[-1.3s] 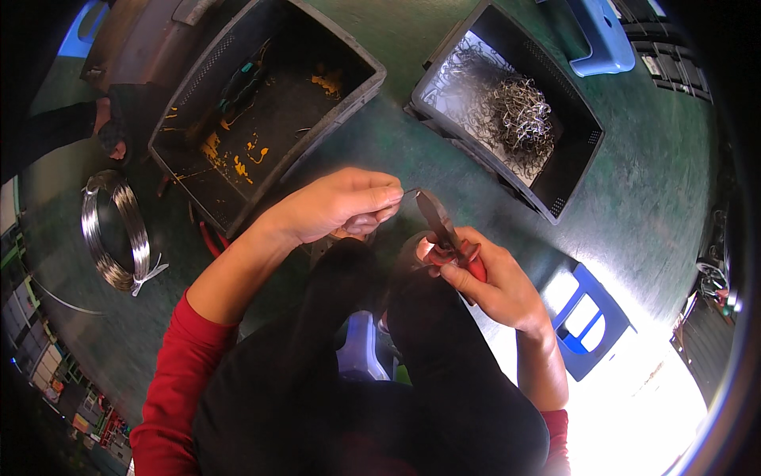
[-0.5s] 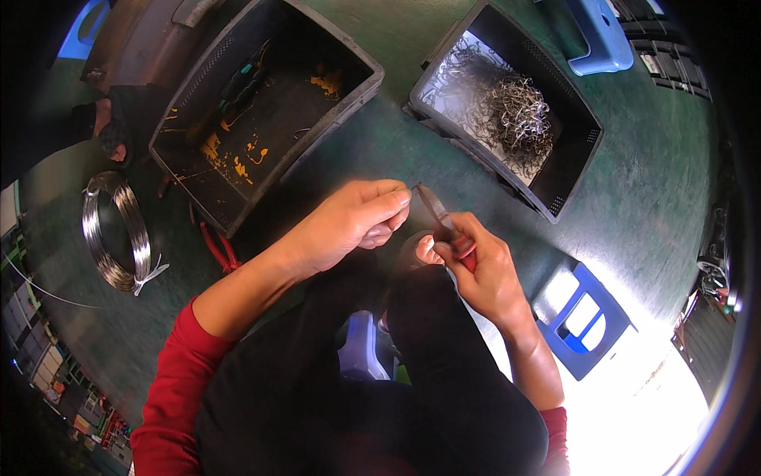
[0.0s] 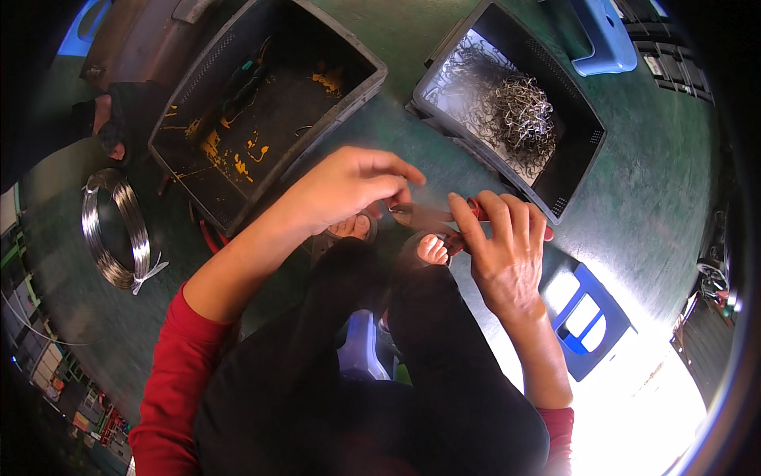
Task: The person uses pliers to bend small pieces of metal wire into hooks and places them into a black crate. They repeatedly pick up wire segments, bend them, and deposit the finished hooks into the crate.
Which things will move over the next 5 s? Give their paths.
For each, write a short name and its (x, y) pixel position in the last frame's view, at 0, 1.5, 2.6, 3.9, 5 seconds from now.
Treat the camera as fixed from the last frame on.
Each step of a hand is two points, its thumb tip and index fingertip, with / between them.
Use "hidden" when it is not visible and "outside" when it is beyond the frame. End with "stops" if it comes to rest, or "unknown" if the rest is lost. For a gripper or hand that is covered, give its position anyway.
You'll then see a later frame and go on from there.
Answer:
red-handled pliers: (464, 219) (449, 240) (454, 234) (470, 227) (460, 227)
small metal wire hook: (394, 205) (411, 176) (423, 157) (422, 175) (424, 166)
left hand: (404, 174)/(417, 181) (411, 170)/(437, 174) (406, 173)/(401, 187) (415, 187)/(396, 222) (402, 176)/(411, 162)
right hand: (475, 235)/(460, 197) (437, 255)/(443, 228) (438, 252)/(444, 225) (475, 244)/(473, 207) (445, 249)/(449, 220)

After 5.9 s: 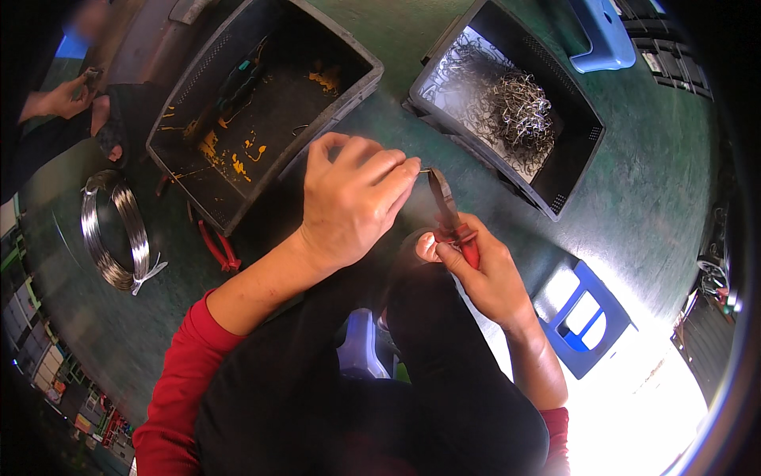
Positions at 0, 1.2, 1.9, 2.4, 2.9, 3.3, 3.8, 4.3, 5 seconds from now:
red-handled pliers: (454, 227) (460, 220) (451, 230) (462, 230) (461, 228) (469, 228) (468, 223) (467, 218) (461, 228)
small metal wire hook: (423, 171) (421, 181) (422, 161) (434, 134) (434, 152) (431, 160) (435, 168) (431, 168) (432, 146)
left hand: (407, 177)/(413, 162) (405, 169)/(401, 208) (403, 165)/(409, 169) (409, 138)/(422, 122) (407, 160)/(425, 143) (395, 147)/(416, 128) (424, 175)/(447, 170) (422, 177)/(439, 169) (423, 154)/(432, 144)
right hand: (442, 246)/(446, 222) (453, 231)/(453, 203) (445, 244)/(451, 217) (450, 247)/(443, 221) (450, 246)/(436, 219) (453, 242)/(448, 223) (454, 236)/(453, 220) (453, 225)/(455, 204) (449, 244)/(444, 224)

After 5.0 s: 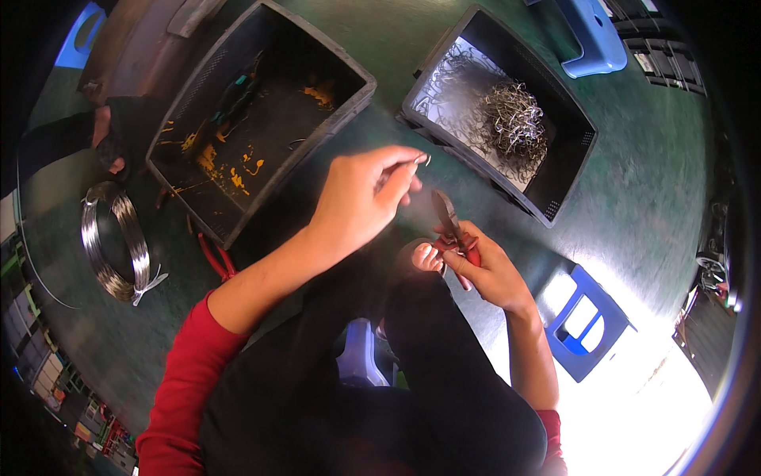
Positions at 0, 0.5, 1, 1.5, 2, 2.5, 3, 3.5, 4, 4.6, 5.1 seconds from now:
red-handled pliers: (455, 238) (456, 237) (455, 245) (455, 239) (462, 214) (442, 241) (441, 241) (439, 245) (426, 258) (438, 249) (441, 242)
small metal wire hook: (424, 159) (352, 146) (312, 142) hidden hidden hidden hidden hidden hidden hidden hidden
small metal wire hook: (295, 142) (289, 131) (283, 121) (277, 111) (405, 178) (402, 181) (400, 188) (402, 197) (388, 188) (398, 183) (397, 176)
left hand: (415, 167)/(425, 157) (337, 76)/(339, 64) (304, 142)/(300, 133) (286, 117)/(280, 113) (390, 183)/(396, 177) (380, 186)/(387, 172) (381, 192)/(393, 179) (383, 197)/(397, 189) (373, 166)/(381, 165) (369, 174)/(382, 165) (378, 186)/(366, 209)
right hand: (443, 254)/(438, 234) (445, 254)/(443, 231) (445, 262)/(445, 240) (441, 255)/(443, 229) (439, 230)/(440, 202) (436, 260)/(435, 231) (435, 261)/(434, 234) (434, 266)/(430, 243) (425, 276)/(398, 257) (428, 266)/(413, 249) (431, 266)/(429, 239)

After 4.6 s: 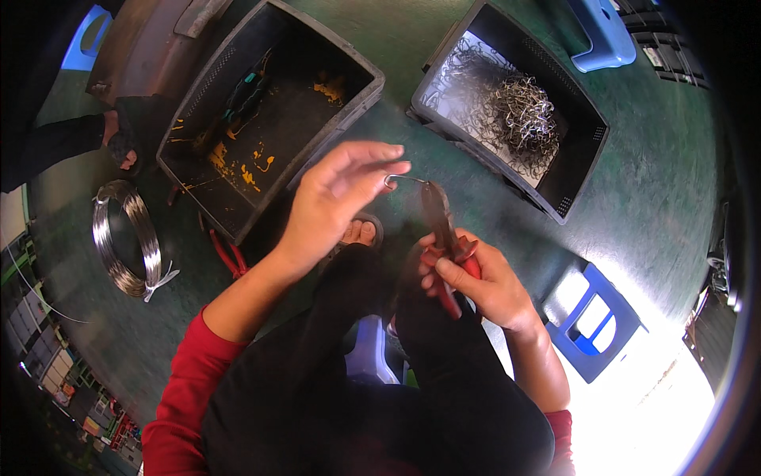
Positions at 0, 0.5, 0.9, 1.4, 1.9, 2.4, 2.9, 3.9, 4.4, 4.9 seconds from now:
red-handled pliers: (448, 245) (451, 238) (458, 237) (461, 237) (462, 229) (467, 220) (468, 234) (455, 248) (457, 252) (460, 257)
small metal wire hook: (407, 177) (406, 171) (410, 178) (413, 177) (411, 178) (411, 180) (411, 189) (412, 195) (419, 205) (422, 214)
left hand: (378, 169)/(391, 160) (387, 181)/(376, 204) (389, 180)/(378, 212) (394, 174)/(378, 218) (395, 166)/(371, 226) (394, 167)/(372, 223) (393, 173)/(395, 177) (400, 196)/(413, 202) (401, 202)/(414, 204) (404, 211)/(414, 214)
right hand: (438, 262)/(423, 245) (442, 262)/(440, 235) (452, 255)/(454, 228) (451, 254)/(455, 231) (477, 248)/(464, 213) (483, 237)/(471, 201) (472, 247)/(466, 219) (447, 272)/(442, 248) (449, 275)/(442, 254) (451, 274)/(438, 261)

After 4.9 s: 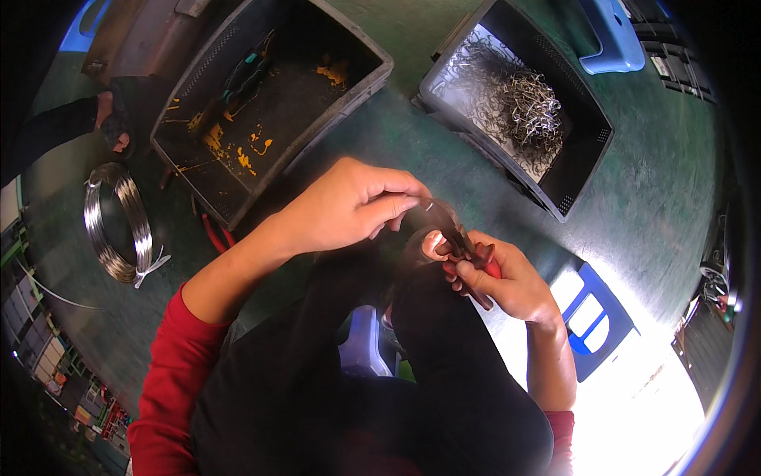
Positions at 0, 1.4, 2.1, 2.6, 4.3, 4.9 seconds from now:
red-handled pliers: (464, 250) (469, 236) (467, 236) (466, 226) (441, 258) (452, 246)
small metal wire hook: (427, 205) (434, 191) (433, 193) (432, 175) (406, 190) (420, 181)
left hand: (409, 200)/(418, 204) (416, 200)/(419, 207) (415, 203)/(413, 211) (420, 185)/(430, 188) (397, 182)/(425, 172) (423, 177)/(444, 170)
right hand: (454, 267)/(440, 253) (452, 245)/(453, 234) (446, 245)/(450, 236) (452, 238)/(454, 219) (425, 282)/(409, 265) (444, 259)/(449, 237)

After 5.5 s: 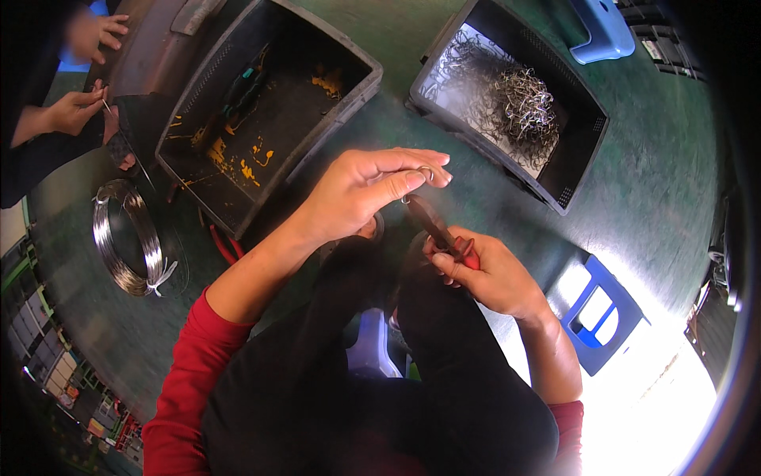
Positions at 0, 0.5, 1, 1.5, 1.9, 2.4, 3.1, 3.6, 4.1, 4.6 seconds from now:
red-handled pliers: (449, 244) (453, 241) (461, 233) (448, 232) (459, 223) (464, 222) (458, 213) (468, 216) (455, 242) (462, 240)
small metal wire hook: (416, 180) (406, 188) (426, 162) (416, 147) (420, 167) (417, 173) (417, 177) (419, 164) (417, 179) (424, 195)
left hand: (416, 175)/(441, 180) (404, 157)/(421, 155) (395, 160)/(412, 163) (403, 171)/(401, 164) (397, 176)/(398, 171) (393, 151)/(403, 195) (403, 170)/(399, 198) (401, 163)/(399, 190) (402, 193)/(393, 183) (403, 179)/(422, 192)
right hand: (433, 261)/(432, 255) (443, 258)/(445, 243) (445, 246)/(438, 241) (434, 248)/(436, 230) (440, 240)/(448, 215) (446, 237)/(449, 222) (455, 221)/(458, 197) (457, 224)/(459, 202) (443, 252)/(424, 241) (451, 255)/(450, 239)

